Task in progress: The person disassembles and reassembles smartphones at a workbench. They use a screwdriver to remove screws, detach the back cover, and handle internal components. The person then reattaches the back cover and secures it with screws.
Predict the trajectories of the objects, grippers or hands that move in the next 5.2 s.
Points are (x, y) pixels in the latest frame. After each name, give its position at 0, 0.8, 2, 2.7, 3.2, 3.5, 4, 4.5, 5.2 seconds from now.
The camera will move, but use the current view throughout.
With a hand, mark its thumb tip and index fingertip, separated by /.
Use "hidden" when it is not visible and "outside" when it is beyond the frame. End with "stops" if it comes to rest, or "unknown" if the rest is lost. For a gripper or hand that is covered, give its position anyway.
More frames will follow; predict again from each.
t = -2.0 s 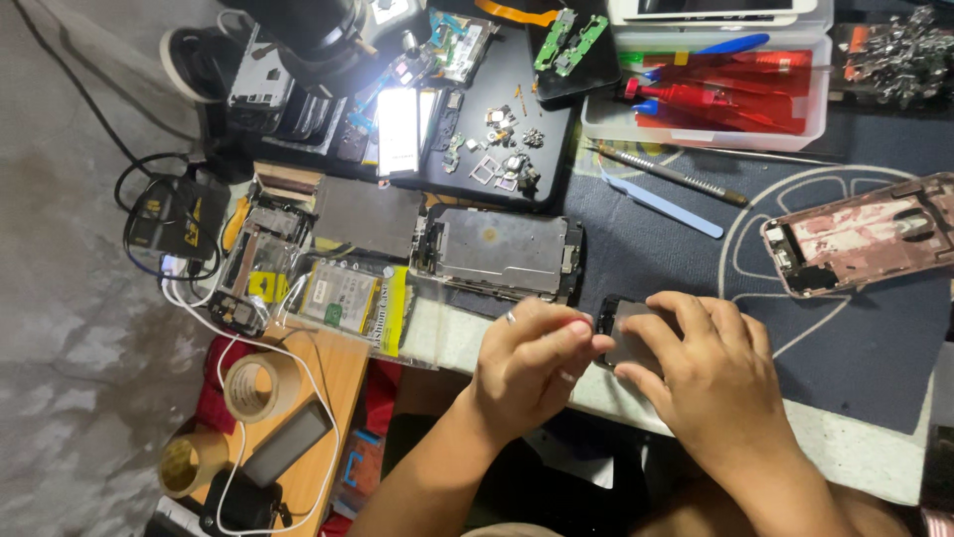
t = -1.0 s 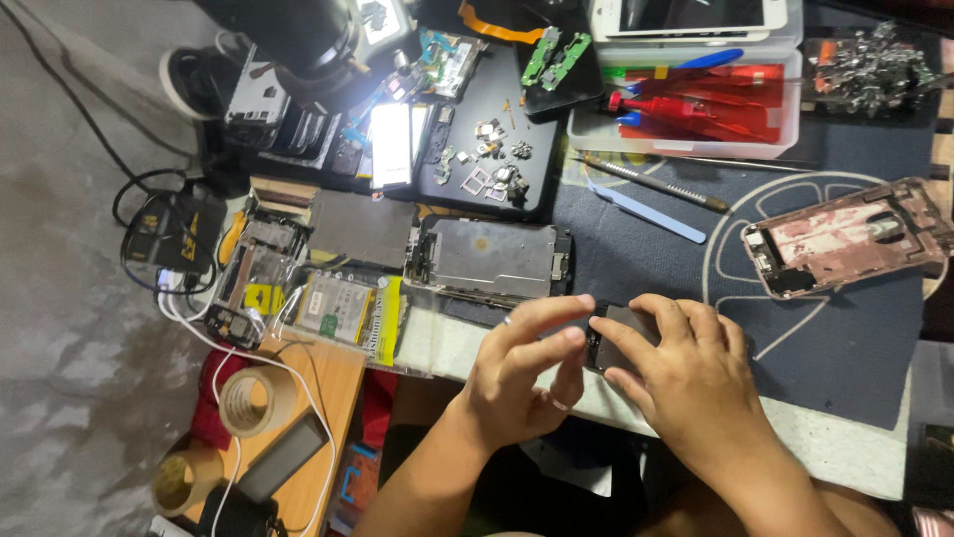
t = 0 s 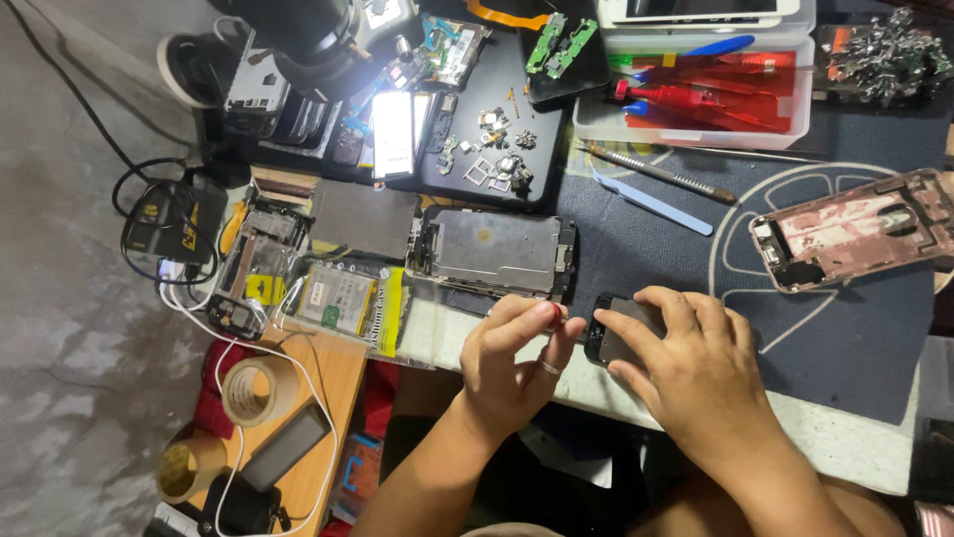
red-capped precision screwdriver: (562, 318) (556, 318) (513, 341) (527, 341) (532, 346) (534, 343) stops
black phone screen assembly with metal backplate: (662, 339) (677, 354) (671, 343) stops
left hand: (575, 323)/(540, 305) (553, 327)/(505, 296) (504, 315)/(477, 284) (521, 321)/(501, 287) (525, 325)/(505, 291) stops
right hand: (613, 371)/(605, 314) (633, 349)/(637, 334) (609, 355)/(610, 314) (600, 346)/(607, 325) (606, 352)/(606, 340) (656, 333)/(656, 319) (689, 322)/(681, 306) (691, 315)/(679, 299) (691, 314)/(685, 297)

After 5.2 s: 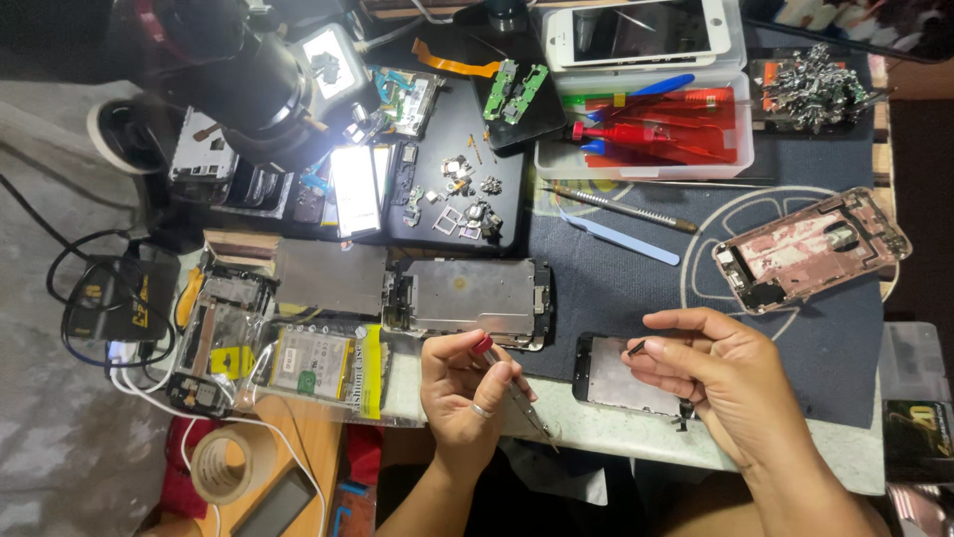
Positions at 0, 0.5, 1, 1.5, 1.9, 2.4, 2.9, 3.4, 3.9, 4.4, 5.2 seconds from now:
red-capped precision screwdriver: (517, 391) (516, 388) (522, 409) (521, 408) (522, 413) (523, 416) (519, 405) (513, 383) (503, 355) (506, 355) (516, 363)
small dark metal bracket: (635, 348) (646, 357) (638, 337) (503, 277) (470, 315) stops
left hand: (506, 368)/(482, 336) (505, 366)/(481, 336) (526, 376)/(503, 345) (537, 379)/(521, 346) (537, 381)/(523, 350) (538, 380)/(522, 350) (532, 376)/(514, 345) (516, 366)/(493, 341) (484, 355)/(453, 343) stops
right hand: (659, 341)/(650, 324) (666, 347)/(659, 330) (647, 329)/(645, 305) (506, 278)/(499, 264) (511, 272)/(498, 252) (498, 292)/(485, 282) (515, 288)/(510, 273) (506, 290)/(505, 280) (570, 358)/(575, 350) (571, 370)/(576, 360) (673, 429)/(671, 352)

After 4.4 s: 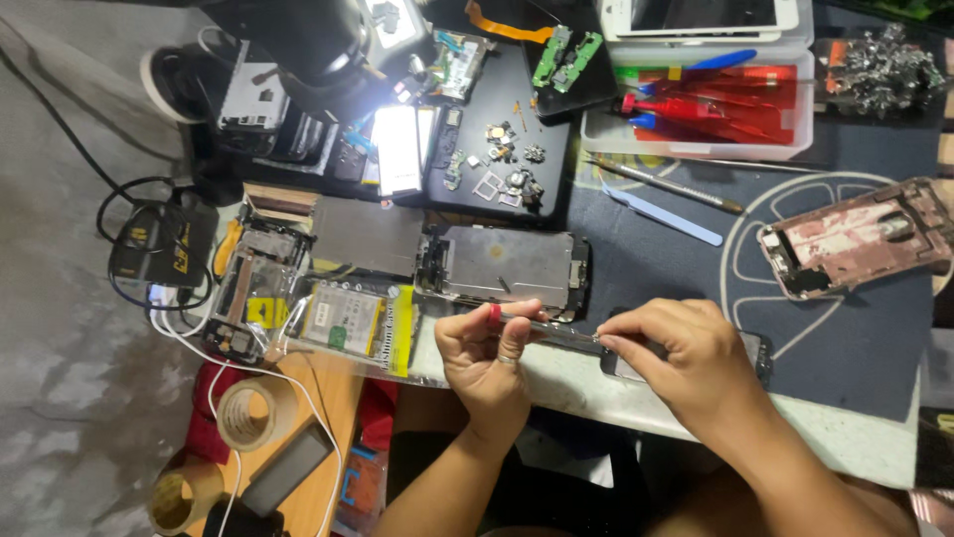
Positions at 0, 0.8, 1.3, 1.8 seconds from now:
red-capped precision screwdriver: (543, 325) (553, 333) (542, 318) (587, 297)
left hand: (519, 326)/(488, 313) (518, 329)/(486, 312) (501, 319)/(476, 301) (552, 296)/(521, 278)
right hand: (609, 344)/(614, 335) (706, 411)/(709, 335) (735, 395)/(719, 342) (715, 347)/(681, 293)

